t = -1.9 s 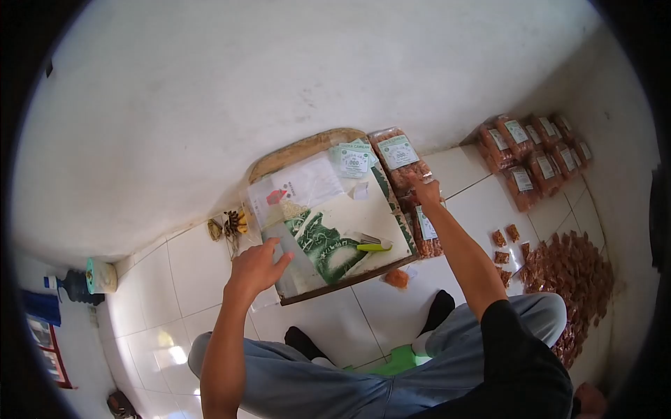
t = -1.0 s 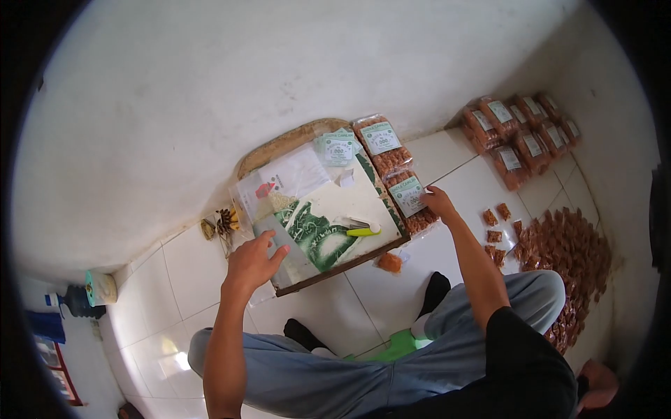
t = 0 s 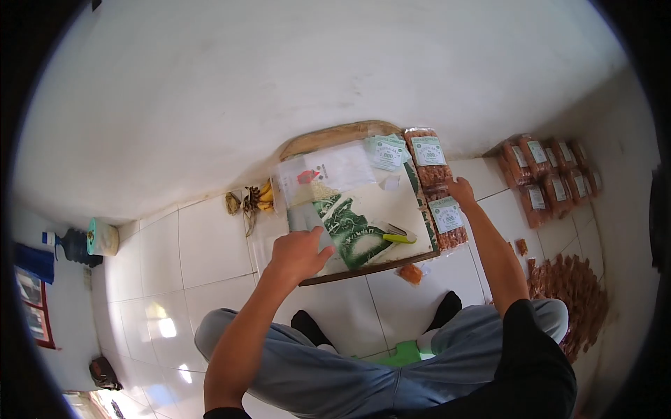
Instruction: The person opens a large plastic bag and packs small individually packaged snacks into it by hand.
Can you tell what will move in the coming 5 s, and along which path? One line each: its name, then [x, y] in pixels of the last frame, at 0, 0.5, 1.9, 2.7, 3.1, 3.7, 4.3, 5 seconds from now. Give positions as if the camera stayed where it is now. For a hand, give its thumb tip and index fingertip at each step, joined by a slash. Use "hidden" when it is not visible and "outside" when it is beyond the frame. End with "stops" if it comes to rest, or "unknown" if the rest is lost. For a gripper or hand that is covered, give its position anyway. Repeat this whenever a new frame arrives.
large clear plastic bag: hidden [354, 200] [347, 134] [337, 247] [350, 273] [341, 268] [354, 244] [387, 245]
left hand: [331, 249]/[316, 233] [353, 267]/[341, 255] [355, 221]/[356, 182] [340, 233]/[348, 232] [309, 251]/[309, 247] [274, 245]/[281, 251] [334, 269]/[314, 255] [360, 295]/[355, 294]
right hand: [447, 178]/[454, 176] [381, 153]/[391, 151] [340, 63]/[332, 65] [401, 265]/[382, 262] [376, 282]/[374, 284] [394, 270]/[383, 276] [392, 267]/[394, 279] [385, 284]/[378, 278]

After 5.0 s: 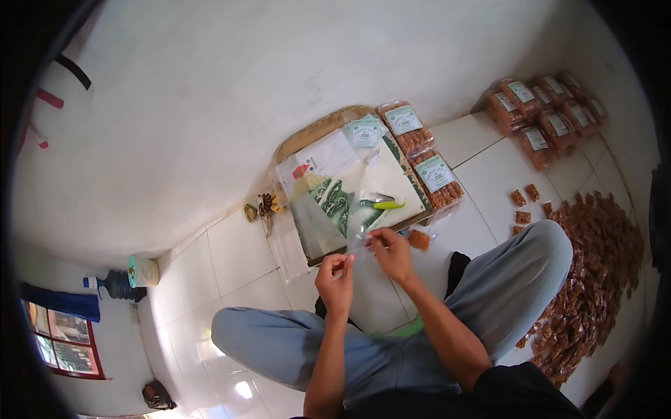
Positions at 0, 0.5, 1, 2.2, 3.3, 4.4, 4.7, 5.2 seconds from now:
large clear plastic bag: [364, 207] [335, 212] [345, 215] [346, 217] [364, 237] [331, 219] [334, 216] [343, 227]
left hand: [346, 257]/[343, 258] [353, 244]/[347, 244] [377, 255]/[372, 252] [399, 273]/[393, 271] [327, 217]/[325, 216] [275, 213]/[276, 211] [268, 211]/[283, 209] [291, 211]/[294, 216]
right hand: [371, 245]/[365, 240] [376, 234]/[381, 229] [380, 237]/[373, 225] [366, 207]/[357, 201] [389, 243]/[362, 241] [394, 228]/[383, 230] [396, 230]/[387, 234] [401, 225]/[393, 223]

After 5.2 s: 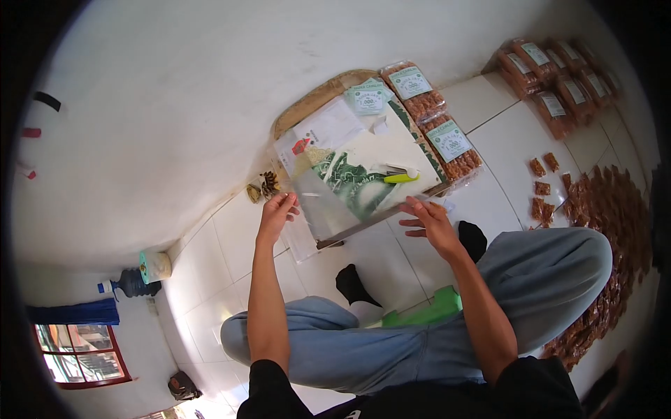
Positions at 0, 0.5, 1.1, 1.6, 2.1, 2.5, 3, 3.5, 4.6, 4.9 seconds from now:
large clear plastic bag: [351, 207] [345, 198] [358, 198] [352, 193] [344, 192] [345, 193] [343, 194] [346, 195] [336, 200] [330, 204]
bunch of small snack packets: hidden hidden [547, 211] [541, 206] [547, 185] [542, 184] [525, 162] [524, 162] [384, 209] [360, 241]
left hand: [292, 194]/[297, 198] [274, 181]/[284, 201] [372, 221]/[376, 220] [374, 206]/[378, 209] [371, 206]/[375, 212] [369, 209]/[375, 213] [368, 208]/[376, 221] [368, 208]/[377, 220] [370, 209]/[380, 194] [362, 214]/[386, 211]
right hand: [416, 203]/[407, 199] [426, 190]/[418, 181] [404, 202]/[402, 218] [536, 205]/[547, 200] [543, 193]/[545, 182] [536, 194]/[537, 183] [525, 170]/[524, 159] [514, 165]/[529, 156] [407, 218]/[399, 163] [393, 222]/[396, 200]

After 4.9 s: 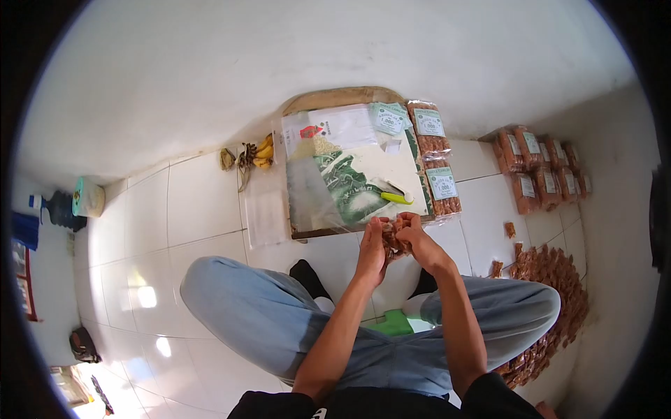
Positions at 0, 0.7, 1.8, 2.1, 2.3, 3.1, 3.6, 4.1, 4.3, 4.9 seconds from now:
large clear plastic bag: [333, 197] [328, 200] [340, 195] [340, 195] [340, 195] [349, 188] [353, 185] stops
bunch of small snack packets: [393, 237] [379, 239] [420, 240] [441, 240] [454, 245] [474, 233] [469, 231] [435, 222] [426, 226] [419, 219]
left hand: [373, 216]/[391, 221] [366, 218]/[384, 221] [425, 242]/[408, 219] [403, 227]/[410, 222] [429, 236]/[431, 228] [395, 233]/[385, 221] [372, 217]/[369, 217] [379, 217]/[374, 216] [383, 213]/[378, 214] [384, 211]/[379, 207]
right hand: [399, 232]/[399, 215] [390, 258]/[393, 222] [412, 259]/[431, 227] [442, 255]/[442, 228] [458, 264]/[444, 230] [463, 237]/[458, 233] [442, 236]/[441, 227] [401, 232]/[403, 213] [399, 239]/[410, 217] [382, 230]/[402, 211]

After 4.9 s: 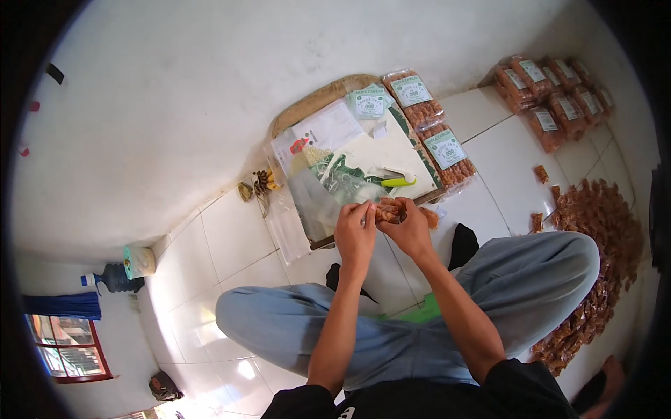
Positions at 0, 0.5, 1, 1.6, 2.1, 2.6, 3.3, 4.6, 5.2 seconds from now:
large clear plastic bag: [338, 183] [340, 183] [336, 189] [336, 188] [328, 194] [339, 200] [348, 201] [348, 212] [374, 223]
bunch of small snack packets: [390, 212] [387, 213] [381, 216] [361, 211] [366, 218] [357, 214] [353, 213] [336, 209] [340, 212]
left hand: [373, 205]/[369, 202] [377, 210]/[372, 205] [386, 222]/[382, 219] [397, 237]/[391, 234] [334, 199]/[324, 206] [338, 203]/[345, 205] [378, 210]/[368, 216] [415, 252]/[411, 250] [321, 200]/[319, 203]
right hand: [379, 223]/[397, 197] [384, 206]/[382, 211] [378, 221]/[373, 211] [376, 216]/[367, 212] [371, 217]/[359, 205] [360, 227]/[358, 198] [355, 226]/[345, 201] [346, 213]/[339, 197] [345, 223]/[336, 204]

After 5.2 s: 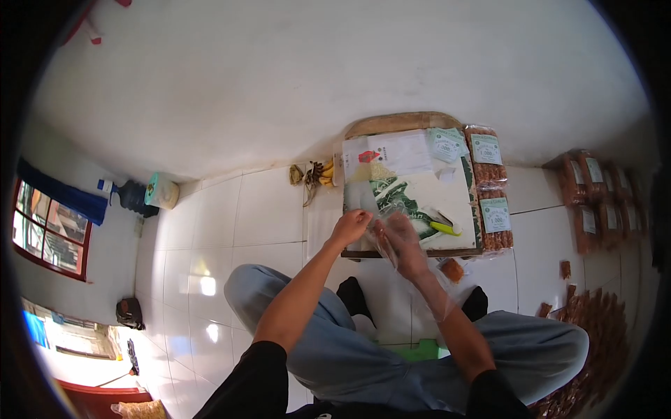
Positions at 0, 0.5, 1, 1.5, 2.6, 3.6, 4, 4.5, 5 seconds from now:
large clear plastic bag: [409, 257] [409, 257] [410, 264] [404, 262] [405, 257] [405, 247] [401, 252] [395, 256] [412, 256]
bunch of small snack packets: [386, 235] [386, 233] [384, 235] [385, 230] [379, 233] [376, 229] [370, 227] [357, 228] [373, 225]
left hand: [371, 216]/[367, 217] [374, 213]/[370, 221] [380, 216]/[373, 221] [380, 213]/[366, 221] [378, 208]/[376, 207] [350, 222]/[350, 231] [372, 231]/[366, 234] [364, 224]/[362, 225] [375, 224]/[378, 217]
right hand: [385, 246]/[385, 226] [382, 246]/[383, 225] [389, 248]/[383, 235] [387, 250]/[378, 238] [382, 248]/[376, 230] [386, 232]/[386, 222] [386, 235]/[377, 224] [371, 240]/[367, 223] [399, 232]/[395, 223]

